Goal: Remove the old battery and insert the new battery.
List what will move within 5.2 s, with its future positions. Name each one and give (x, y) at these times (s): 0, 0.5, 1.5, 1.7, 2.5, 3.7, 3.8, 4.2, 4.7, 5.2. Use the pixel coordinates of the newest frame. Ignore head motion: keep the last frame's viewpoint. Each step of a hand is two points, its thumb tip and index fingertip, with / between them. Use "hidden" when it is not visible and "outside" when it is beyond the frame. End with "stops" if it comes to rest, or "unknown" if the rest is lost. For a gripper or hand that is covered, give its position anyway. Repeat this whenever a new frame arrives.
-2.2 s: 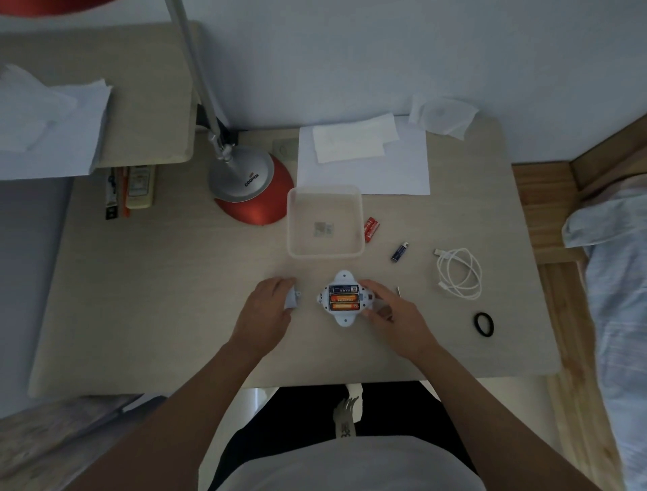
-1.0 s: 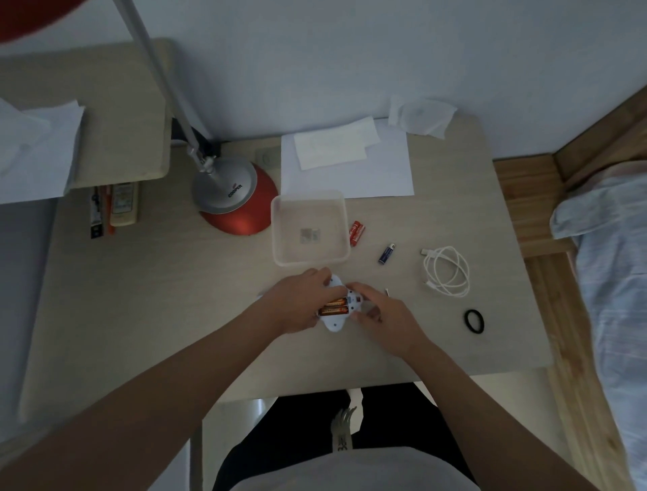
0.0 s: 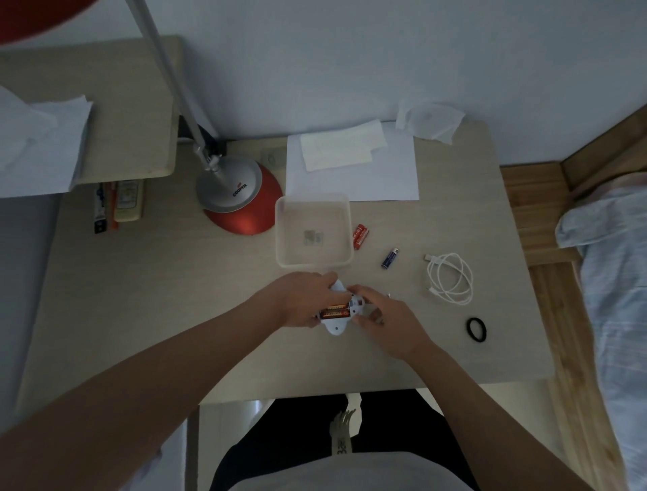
dark blue battery: hidden hidden hidden hidden (331, 268) (318, 227) (312, 225) (282, 214) stops
left hand: (317, 314)/(348, 291) (321, 316)/(352, 287) (334, 297)/(333, 296) (336, 299)/(338, 294) (335, 286)/(337, 282) (313, 253)/(319, 244) (314, 259)/(319, 247) (320, 316)/(317, 288) (339, 333)/(317, 295) (341, 332)/(317, 293)

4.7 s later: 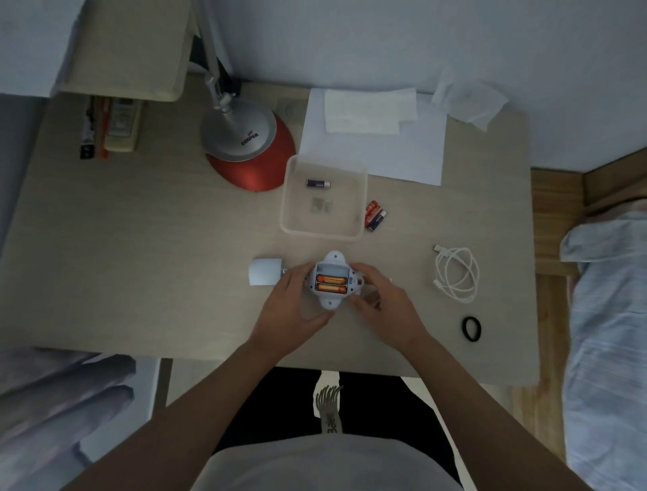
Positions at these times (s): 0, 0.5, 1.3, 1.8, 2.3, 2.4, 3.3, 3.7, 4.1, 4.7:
orange and yellow battery: (332, 279) (334, 280) hidden hidden hidden hidden (333, 277) (328, 277) (328, 276) (335, 223)
right hand: (354, 297)/(351, 268) (354, 299)/(352, 269) (350, 299)/(321, 267) (351, 302)/(323, 267) (349, 303)/(323, 267) (350, 304)/(323, 268) (340, 280)/(333, 265) (336, 279)/(327, 268) (337, 280)/(329, 270) (334, 223)/(330, 215)

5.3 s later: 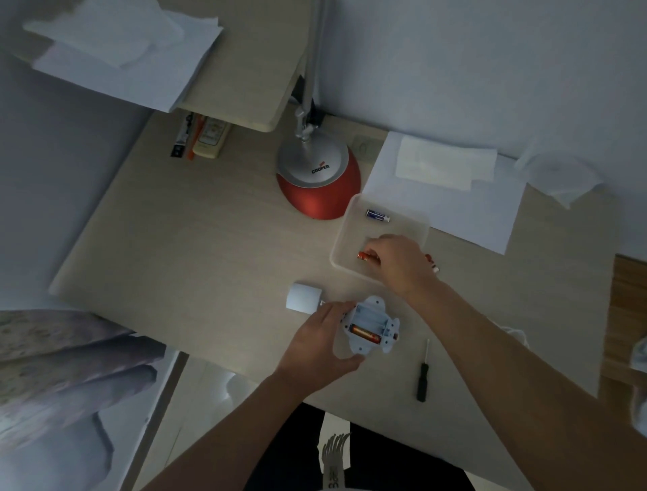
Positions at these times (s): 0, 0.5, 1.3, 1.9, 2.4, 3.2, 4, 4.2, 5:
orange and yellow battery: (365, 334) (365, 334) (359, 333) (360, 334) hidden hidden (366, 333) (361, 332) (375, 257)
left hand: (364, 355)/(353, 304) (363, 356)/(354, 303) (360, 356)/(351, 308) (348, 354)/(360, 319) (337, 342)/(372, 330) (337, 322)/(377, 333) (366, 339)/(368, 331) (367, 338)/(365, 331) (380, 255)/(383, 248)
right hand: (366, 254)/(368, 253) (362, 256)/(367, 258) (379, 352)/(388, 314) (376, 346)/(382, 314) stops

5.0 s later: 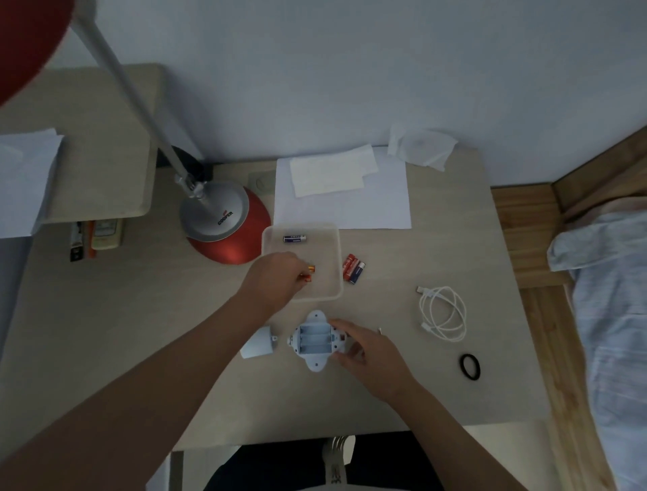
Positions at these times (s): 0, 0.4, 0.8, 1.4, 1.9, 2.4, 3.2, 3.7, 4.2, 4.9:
dark blue battery: (357, 272) (357, 272) (357, 272) (357, 272) (357, 272) (357, 272) (357, 273) (364, 297) (331, 317) (320, 330)
left hand: (307, 275)/(308, 267) (307, 281)/(308, 277) (309, 279)/(307, 277) (308, 304)/(305, 290) (326, 371)/(305, 327) stops
right hand: (334, 354)/(331, 321) (334, 354)/(331, 321) (334, 354)/(331, 321) (334, 354)/(330, 321) (336, 353)/(331, 324) (353, 307)/(360, 286) (349, 284)/(362, 267) (363, 315)/(363, 289) (336, 326)/(330, 307) (327, 334)/(328, 327)

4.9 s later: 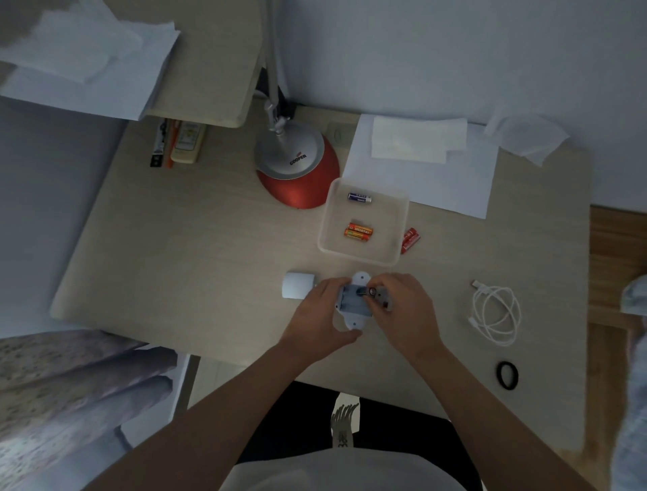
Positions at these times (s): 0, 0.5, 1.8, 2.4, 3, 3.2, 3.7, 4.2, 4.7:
red battery: (411, 242) (411, 242) (411, 242) (411, 242) (411, 242) (411, 242) (412, 241) (420, 266) (381, 305)
right hand: (371, 297)/(374, 291) (373, 296)/(371, 288) (371, 289)/(372, 285) (380, 324)/(383, 292) (410, 272)/(426, 246) (404, 253)/(429, 226) (402, 250)/(419, 238) (417, 278)/(421, 256) (375, 307)/(374, 298)

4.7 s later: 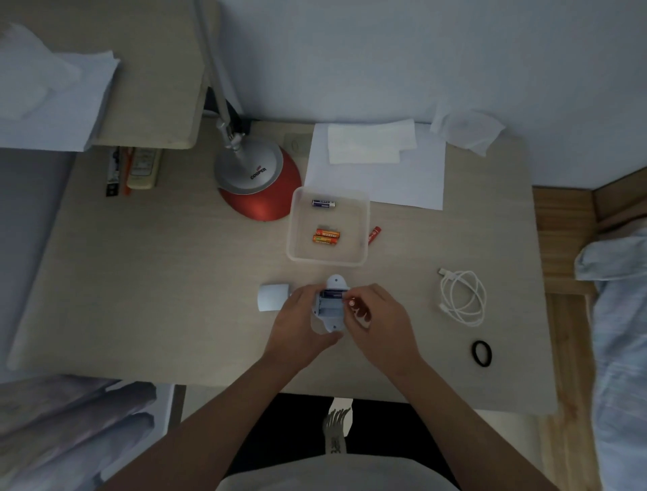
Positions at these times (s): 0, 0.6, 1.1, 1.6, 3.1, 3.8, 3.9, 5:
red battery: (355, 305) (332, 298) (330, 301) (328, 301) (335, 302) stops
red battery: (374, 235) (374, 235) (374, 235) (374, 235) (374, 235) (374, 236) (372, 237) (367, 310)
right hand: (349, 307)/(348, 299) (340, 305)/(336, 291) (334, 303)/(335, 304) (331, 299)/(334, 306) (387, 264)/(385, 245) (368, 251)/(373, 226) (370, 251)/(370, 232) (361, 312)/(362, 305)

